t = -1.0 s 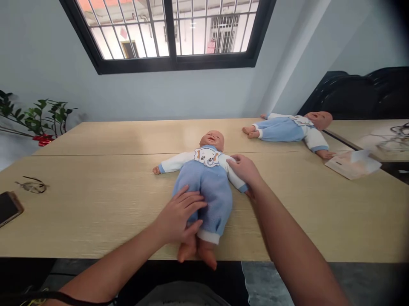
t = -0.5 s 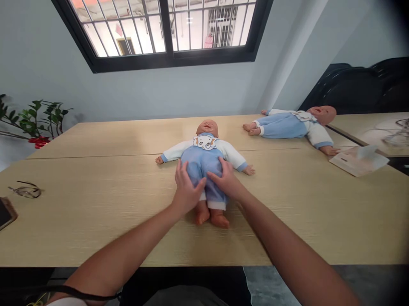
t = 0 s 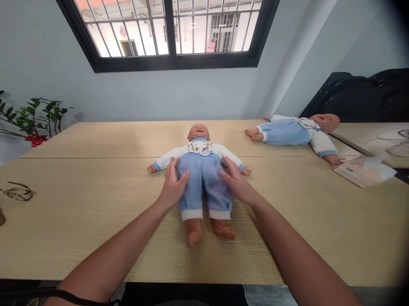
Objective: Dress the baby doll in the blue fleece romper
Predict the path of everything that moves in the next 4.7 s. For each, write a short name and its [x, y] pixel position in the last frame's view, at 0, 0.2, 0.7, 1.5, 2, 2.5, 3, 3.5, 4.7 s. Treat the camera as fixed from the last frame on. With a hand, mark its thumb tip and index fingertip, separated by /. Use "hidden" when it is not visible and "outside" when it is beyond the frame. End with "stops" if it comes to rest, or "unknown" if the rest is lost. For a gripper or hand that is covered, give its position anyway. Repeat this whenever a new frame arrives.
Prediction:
left hand: [188, 172]/[179, 157] [196, 177]/[188, 157] [192, 190]/[194, 204] [188, 169]/[185, 180] [189, 169]/[185, 179] [190, 170]/[185, 180] [169, 162]/[170, 162] [163, 164]/[159, 158] [163, 165]/[159, 157]
right hand: [219, 169]/[222, 154] [206, 181]/[207, 161] [212, 190]/[202, 183] [219, 177]/[212, 171] [215, 183]/[209, 173] [228, 177]/[216, 188] [220, 171]/[218, 164] [221, 171]/[219, 174] [231, 165]/[217, 172]

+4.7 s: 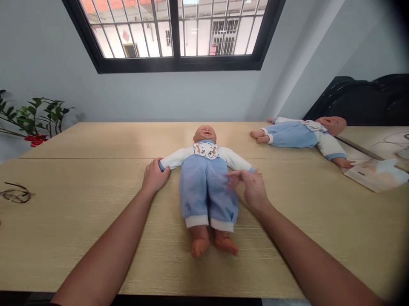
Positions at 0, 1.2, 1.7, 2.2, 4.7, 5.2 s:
baby doll in blue and white romper: [205, 170] [205, 170] [205, 170] [205, 170] [99, 126] [101, 131]
left hand: [167, 167]/[164, 159] [194, 184]/[196, 186] [198, 196]/[195, 210] unknown
right hand: [242, 168]/[226, 175] [241, 196]/[218, 201] [276, 224]/[248, 223] [236, 234]/[223, 205] unknown

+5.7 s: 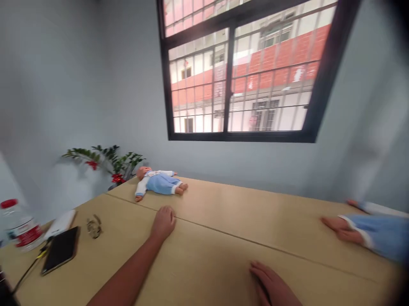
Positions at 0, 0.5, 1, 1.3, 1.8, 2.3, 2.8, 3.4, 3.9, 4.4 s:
baby doll in blue and white romper: [391, 235] [391, 235] [391, 235] [391, 235] [384, 242] [377, 248] [370, 254] [249, 268] [227, 267] [226, 283]
left hand: [171, 214]/[172, 214] [204, 269]/[204, 277] [207, 276]/[204, 278] [207, 277]/[200, 277] unknown
right hand: [257, 281]/[247, 267] [263, 305]/[250, 279] [264, 301]/[251, 281] [300, 269]/[291, 255] unknown

